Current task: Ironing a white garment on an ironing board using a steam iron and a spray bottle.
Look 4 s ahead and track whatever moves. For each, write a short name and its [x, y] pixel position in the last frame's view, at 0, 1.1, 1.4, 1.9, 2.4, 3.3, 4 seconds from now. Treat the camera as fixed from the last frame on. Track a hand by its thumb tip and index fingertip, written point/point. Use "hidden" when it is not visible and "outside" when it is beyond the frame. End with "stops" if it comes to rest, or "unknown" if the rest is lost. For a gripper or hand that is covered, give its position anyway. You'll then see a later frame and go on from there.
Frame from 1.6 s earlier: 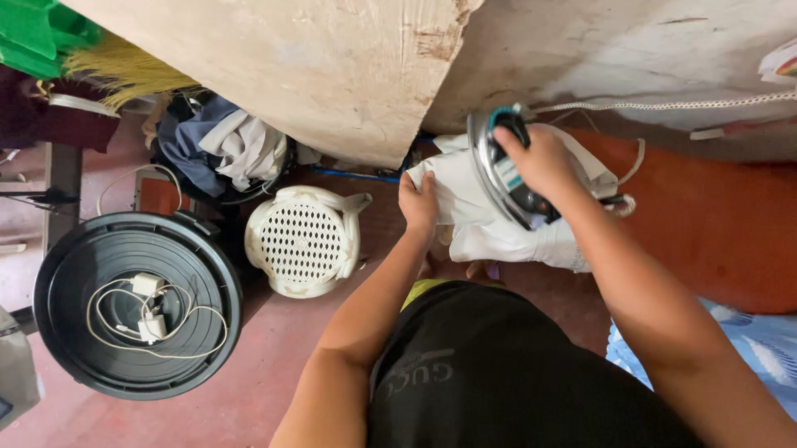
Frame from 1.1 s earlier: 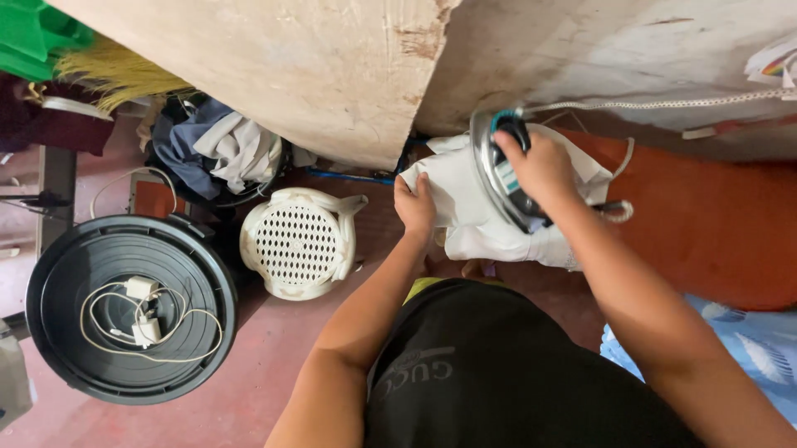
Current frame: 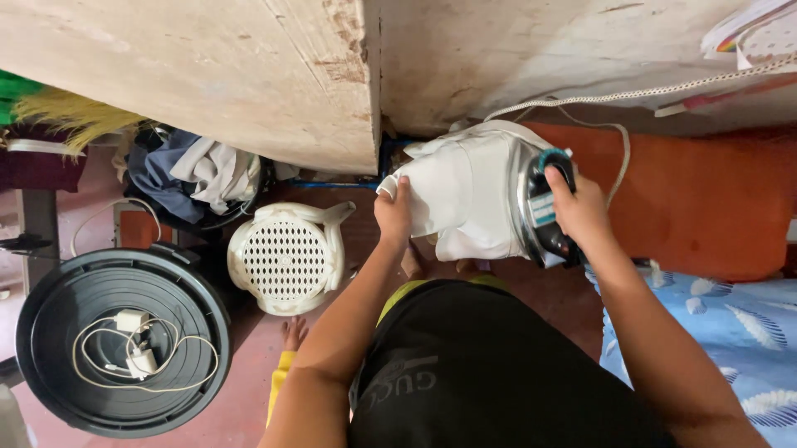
black and silver iron: [548, 208] [542, 211] [543, 222] [554, 188] [485, 185] [490, 190] [488, 174]
white buttoned shirt: [471, 193] [467, 194] [472, 191] [471, 191] [471, 211] stops
right hand: [551, 172]/[555, 200] [545, 175]/[552, 209] [552, 185]/[554, 215] [555, 144]/[560, 183] [472, 147]/[492, 168] [468, 158]/[487, 184] [475, 133]/[492, 158]

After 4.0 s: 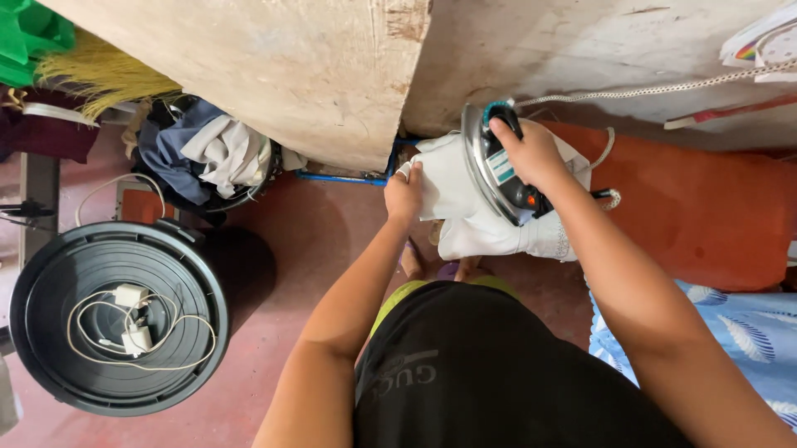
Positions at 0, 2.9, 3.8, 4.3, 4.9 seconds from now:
black and silver iron: [503, 164] hidden hidden outside outside
white buttoned shirt: [479, 205] [491, 211] [355, 313] [621, 249] [652, 195]
left hand: [418, 164]/[414, 181] [457, 157]/[446, 171] [219, 302]/[223, 239] [494, 205]/[496, 209] [501, 150]/[485, 160]
right hand: [494, 123]/[507, 149] outside [525, 267]/[514, 246] [782, 279]/[778, 263] outside

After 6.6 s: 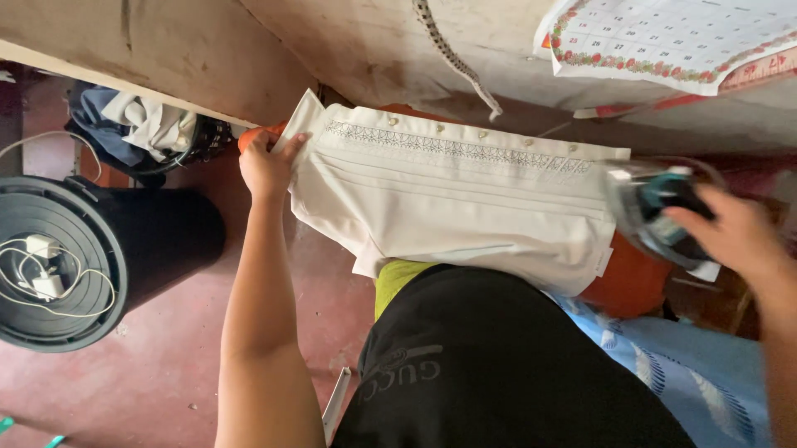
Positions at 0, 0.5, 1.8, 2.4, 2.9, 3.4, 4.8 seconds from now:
black and silver iron: [666, 214] [532, 193] [353, 179] [357, 185] [373, 189] [357, 187] [382, 176]
white buttoned shirt: [448, 199] [443, 189] [419, 209] [418, 215] [421, 213] [427, 212] [426, 208]
left hand: [307, 138]/[284, 145] [305, 131]/[283, 144] [251, 160]/[245, 174] [270, 158]/[263, 167] [270, 151]/[254, 139] stops
right hand: [666, 219]/[679, 204] [524, 201]/[552, 188] [322, 177]/[362, 164] [330, 182]/[368, 170] [348, 186]/[387, 173] [331, 183]/[371, 172] [355, 168]/[398, 159]

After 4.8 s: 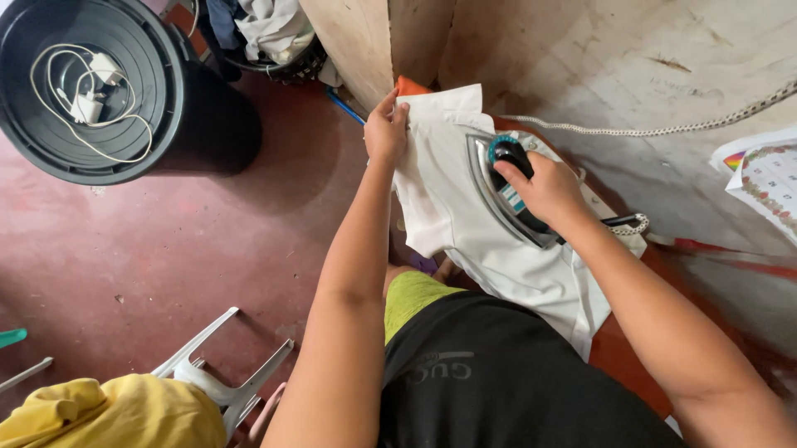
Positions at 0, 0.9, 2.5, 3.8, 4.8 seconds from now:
black and silver iron: [516, 187] [478, 173] hidden hidden hidden
white buttoned shirt: [504, 234] [510, 233] [529, 231] [503, 199] [515, 212]
left hand: [404, 106]/[396, 91] [402, 107]/[394, 90] [404, 142]/[386, 155] [408, 131]/[385, 155] [452, 162]/[410, 160]
right hand: [494, 166]/[528, 180] [447, 161]/[481, 167] [694, 365]/[697, 386] [583, 254]/[615, 251] unknown

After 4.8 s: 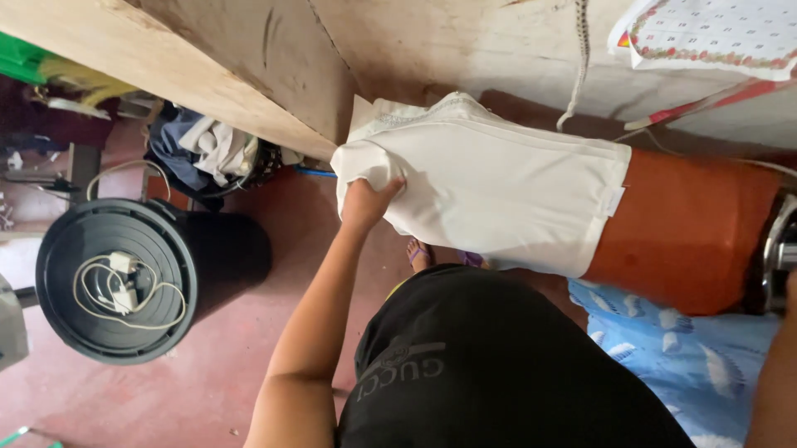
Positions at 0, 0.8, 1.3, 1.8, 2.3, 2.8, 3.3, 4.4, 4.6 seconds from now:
black and silver iron: hidden hidden [455, 188] [439, 192] [425, 193] [389, 175] [410, 192] [520, 207] [601, 226]
white buttoned shirt: [486, 187] [487, 187] [489, 170] [480, 170] [483, 165] [493, 169] [492, 166] [463, 177] [466, 182]
left hand: [407, 180]/[376, 197] [395, 174]/[381, 181] [390, 196]/[377, 184] [365, 182]/[365, 190] [368, 182]/[369, 188] [370, 181]/[371, 187] [367, 180]/[369, 187] [392, 168]/[363, 164] [378, 165]/[359, 166]

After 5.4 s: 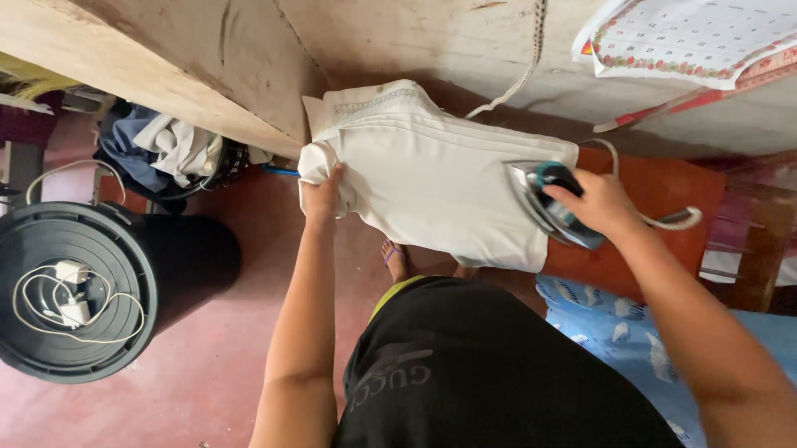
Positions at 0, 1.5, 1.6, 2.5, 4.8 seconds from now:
black and silver iron: [557, 203] [737, 253] [740, 229] hidden [701, 235]
white buttoned shirt: [438, 178] [442, 186] [442, 186] [496, 195] [497, 198]
left hand: [341, 165]/[320, 171] [252, 195]/[266, 209] [256, 197]/[283, 219] [297, 124]/[292, 122] [355, 175]/[348, 180]
right hand: [550, 190]/[565, 188] [758, 212]/[765, 236] [724, 220]/[749, 220] [638, 170]/[657, 161] [688, 208]/[713, 205]

